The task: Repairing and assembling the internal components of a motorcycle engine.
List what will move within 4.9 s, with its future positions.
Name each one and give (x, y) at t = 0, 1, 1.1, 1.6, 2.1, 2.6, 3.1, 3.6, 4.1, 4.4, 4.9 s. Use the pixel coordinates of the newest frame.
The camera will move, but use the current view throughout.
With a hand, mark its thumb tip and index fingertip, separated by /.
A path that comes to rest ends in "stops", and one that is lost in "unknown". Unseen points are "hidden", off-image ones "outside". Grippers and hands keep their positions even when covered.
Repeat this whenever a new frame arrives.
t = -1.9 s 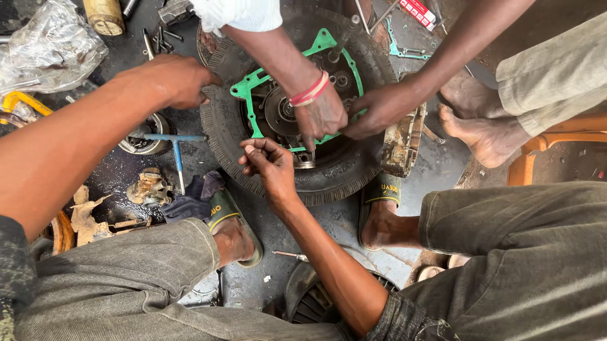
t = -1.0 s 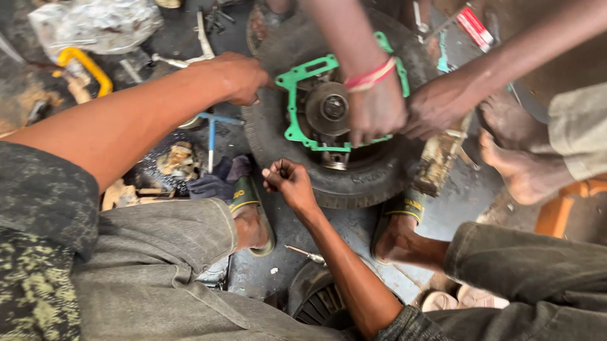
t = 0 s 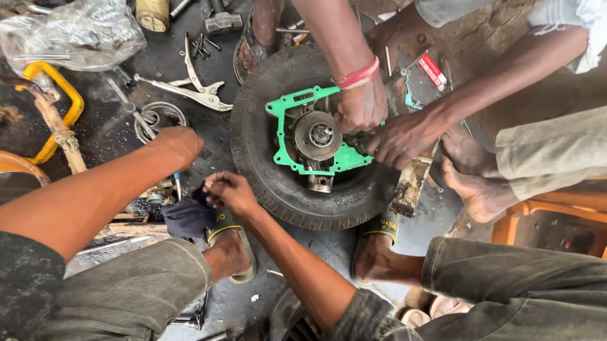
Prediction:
blue T-handle socket wrench: (176, 175) (298, 189) (328, 191) (367, 171) (365, 160) (366, 159) (386, 200) (398, 203) (398, 179) (403, 185) (410, 189)
dark purple rag: (190, 214) (265, 234) stops
left hand: (178, 163)/(187, 158) (308, 99)/(291, 120) (312, 126)/(291, 152) (286, 151)/(269, 148) (276, 154)/(268, 144) (276, 157)/(268, 145) (267, 161)/(261, 148) (260, 166)/(262, 152) (252, 158)/(251, 145) (246, 151)/(248, 136) (237, 147)/(239, 128)
right hand: (208, 184)/(208, 183) (287, 193)/(272, 191) (332, 199)/(313, 208) (367, 170)/(358, 182) (367, 161)/(359, 173) (363, 160)/(354, 173) (388, 205)/(369, 217) (395, 207)/(378, 217) (391, 180)/(376, 191) (394, 187)/(378, 197) (402, 189)/(382, 197)

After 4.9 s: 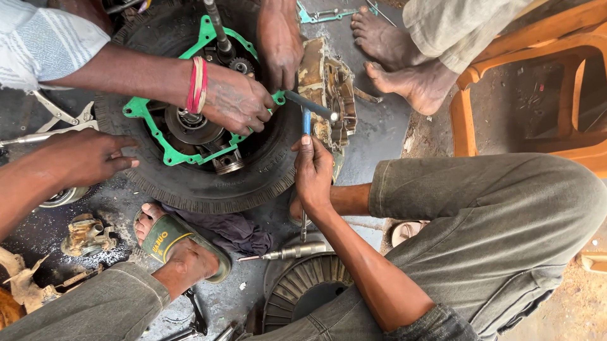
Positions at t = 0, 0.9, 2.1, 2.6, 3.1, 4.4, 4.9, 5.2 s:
blue T-handle socket wrench: (306, 134) (269, 218) (233, 228) (230, 240) (242, 233) (255, 240) stops
left hand: (134, 166)/(134, 145) (150, 162)/(149, 142) (103, 167)/(103, 149) (132, 183)/(130, 170) (142, 180)/(144, 159) (246, 200)/(244, 150) (245, 197)/(243, 150) (239, 201)/(236, 154)
right hand: (305, 137)/(294, 152) (270, 210)/(271, 220) (228, 264)/(235, 259) (243, 229)/(250, 226) (241, 228)/(261, 222) (273, 152)/(269, 160) stops

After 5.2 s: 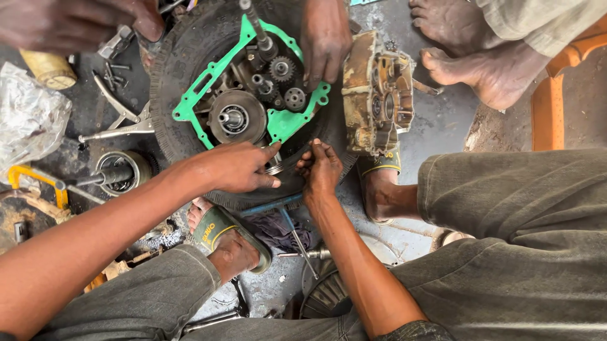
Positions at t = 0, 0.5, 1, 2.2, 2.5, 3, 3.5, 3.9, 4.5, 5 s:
blue T-handle socket wrench: (289, 222) (289, 222) (289, 222) (287, 226) (287, 224) (278, 217) (287, 221) (290, 218) (281, 219) (299, 171)
left hand: (276, 186)/(277, 140) (273, 188)/(273, 150) (268, 190)/(268, 156) (280, 203)/(283, 193) (276, 210)/(292, 184) (269, 199)/(290, 178) (270, 212)/(296, 190) (273, 212)/(293, 189) (269, 209)/(290, 189) (272, 163)/(283, 142)
right hand: (316, 140)/(312, 145) (319, 141)/(316, 146) (321, 141)/(318, 145) (320, 140)/(315, 143) (327, 140)/(321, 143) (330, 142)/(328, 146) (324, 140)/(319, 146) (326, 140)/(319, 147) (331, 145)/(328, 149) (307, 165)/(285, 179)

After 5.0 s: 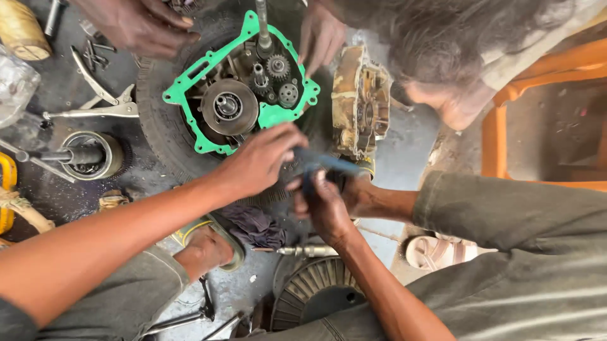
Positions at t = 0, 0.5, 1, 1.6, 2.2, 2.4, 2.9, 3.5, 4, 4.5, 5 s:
blue T-handle socket wrench: (318, 178) (324, 95) (326, 93) (320, 89) (319, 93) (318, 93) (319, 91) (322, 90) (321, 94) (318, 79) (310, 96)
left hand: (289, 168)/(303, 147) (273, 151)/(284, 128) (278, 147)/(279, 133) (277, 147)/(277, 135) (279, 145)/(277, 136) (278, 146)/(276, 137) (281, 144)/(279, 133) (282, 144)/(280, 136) (282, 144)/(281, 134) (286, 145)/(285, 134) (291, 146)/(290, 134)
right hand: (321, 172)/(295, 184) (326, 93)/(321, 96) (328, 93)/(321, 87) (323, 90)/(318, 88) (322, 95)/(321, 80) (321, 95)/(317, 83) (323, 95)/(318, 89) (327, 92)/(321, 98) (324, 95)/(321, 82) stops

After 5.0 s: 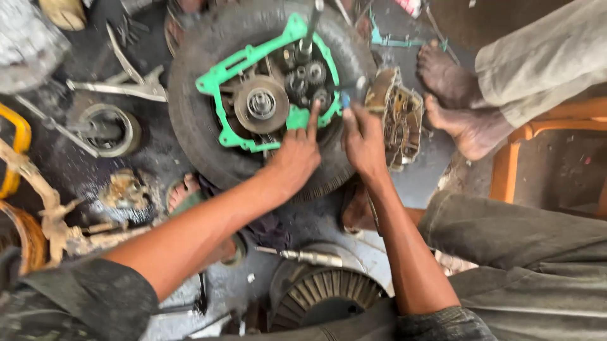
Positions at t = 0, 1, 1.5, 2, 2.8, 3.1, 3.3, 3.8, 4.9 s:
blue T-handle socket wrench: (347, 112) (324, 126) (293, 221) (268, 245) stops
left hand: (304, 154)/(304, 142) (333, 180)/(337, 167) (310, 123)/(303, 124) (281, 73)/(284, 65) (278, 67)/(282, 68) (279, 66)/(284, 66) (278, 67)/(283, 67) (279, 65)/(284, 65) (300, 69)/(292, 57)
right hand: (349, 108)/(344, 97) (327, 124)/(322, 125) (297, 210)/(303, 210) (297, 103)/(318, 83) (296, 101)/(322, 92) (297, 99)/(322, 90) (297, 99)/(328, 92) (299, 104)/(323, 91) (298, 105)/(307, 95)

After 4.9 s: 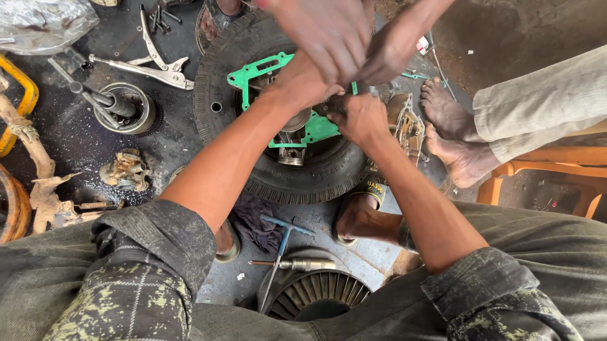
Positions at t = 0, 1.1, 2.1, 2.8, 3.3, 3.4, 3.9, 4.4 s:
left hand: (339, 85)/(334, 74) (284, 90)/(275, 69) (239, 126)/(247, 105) (233, 118)/(242, 95) (232, 114)/(238, 91) stops
right hand: (329, 117)/(337, 109) (372, 133)/(369, 117) (424, 150)/(421, 138) (342, 117)/(354, 103) (344, 115)/(352, 99) (342, 114)/(354, 97) (338, 112)/(358, 100) (345, 114)/(354, 99)

